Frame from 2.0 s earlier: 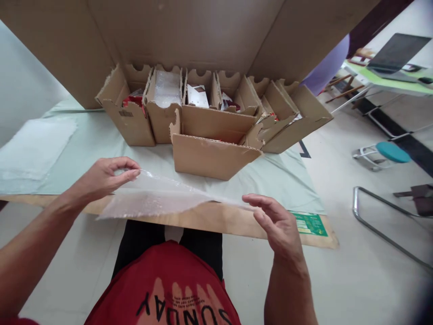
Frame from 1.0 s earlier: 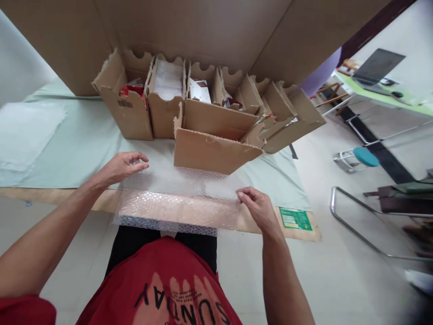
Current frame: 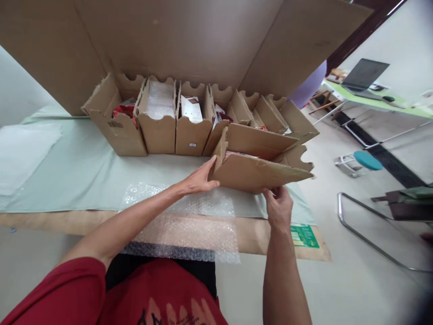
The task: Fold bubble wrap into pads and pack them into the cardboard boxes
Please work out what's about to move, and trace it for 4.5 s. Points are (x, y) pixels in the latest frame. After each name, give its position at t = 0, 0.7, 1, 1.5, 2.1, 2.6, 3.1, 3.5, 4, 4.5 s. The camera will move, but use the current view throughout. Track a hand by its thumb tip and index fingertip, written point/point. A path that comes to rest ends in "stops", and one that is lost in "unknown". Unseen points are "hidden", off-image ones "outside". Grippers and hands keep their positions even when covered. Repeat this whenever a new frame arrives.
clear bubble wrap sheet: (180, 223) (180, 219) (176, 220) (173, 218) (172, 223) (174, 214) (176, 213) (173, 230) (175, 218) (169, 190)
left hand: (219, 181)/(219, 152) (157, 227)/(163, 211) (172, 216)/(176, 200) (126, 247)/(132, 217) (113, 228)/(117, 224) (127, 205)/(122, 209) (126, 203)/(121, 197) (134, 176)/(136, 177) (149, 221)/(171, 221) (158, 210)/(159, 195)
right hand: (262, 186)/(267, 182) (223, 217)/(224, 206) (194, 213)/(194, 199) (210, 249)/(215, 221) (234, 238)/(229, 237) (224, 211)/(225, 217) (223, 210)/(221, 208) (216, 254)/(219, 224) (179, 268)/(174, 259) (178, 198)/(181, 187)

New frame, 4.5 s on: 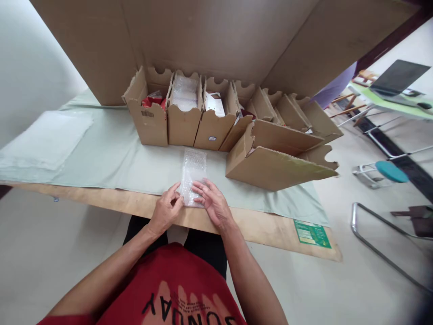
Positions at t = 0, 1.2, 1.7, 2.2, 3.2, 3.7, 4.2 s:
clear bubble wrap sheet: (194, 179) (193, 182) (195, 182) (191, 196) (278, 190) (312, 153) hidden
left hand: (180, 196)/(180, 183) (176, 204)/(184, 201) (181, 190)/(181, 182) (181, 200)/(178, 189) (240, 187)/(258, 159) (256, 171)/(272, 176) (257, 171)/(272, 173)
right hand: (201, 187)/(201, 178) (199, 204)/(193, 203) (203, 198)/(204, 187) (197, 201)/(192, 196) (303, 196)/(304, 194) (322, 151)/(327, 156) (290, 157)/(288, 162)

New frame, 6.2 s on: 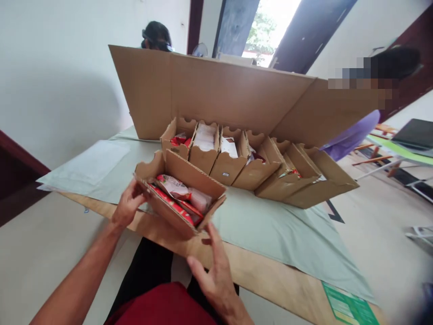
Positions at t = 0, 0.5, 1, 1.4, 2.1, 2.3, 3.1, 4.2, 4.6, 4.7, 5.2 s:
cardboard box with red snack packets: (177, 197) (166, 192) (132, 154) (147, 146) (150, 139) stops
left hand: (152, 192)/(150, 180) (151, 216)/(148, 199) (111, 169)/(129, 162) (143, 164)/(141, 156) (147, 159)/(145, 155) (147, 160)/(146, 156) (149, 169)/(142, 158) (150, 191)/(148, 181) (150, 190)/(148, 181) unknown
right hand: (192, 260)/(203, 227) (178, 228)/(183, 202) (150, 188)/(152, 163) (162, 186)/(164, 169) (160, 186)/(159, 172) (160, 187)/(157, 173) (148, 197)/(148, 200) (181, 156)/(183, 141) (185, 155)/(182, 154) (185, 155)/(182, 154) (196, 187)/(194, 178)

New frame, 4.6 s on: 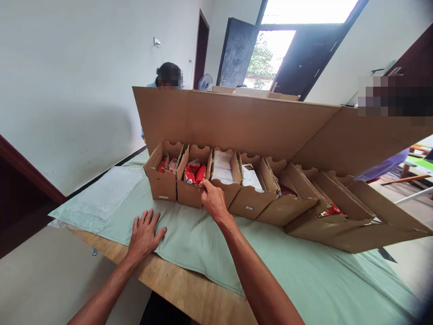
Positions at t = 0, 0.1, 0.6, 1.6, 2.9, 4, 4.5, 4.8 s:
right hand: (202, 190)/(198, 188) (202, 190)/(198, 188) (215, 227)/(212, 215) (200, 287)/(201, 265) (373, 222)/(374, 220) unknown

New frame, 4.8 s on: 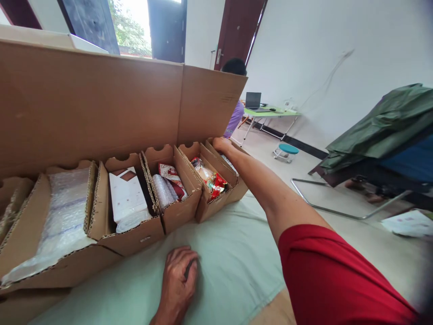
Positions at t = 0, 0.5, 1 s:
folded bubble wrap piece: hidden (255, 182) outside
left hand: (193, 261)/(200, 258) (189, 262)/(187, 244) outside

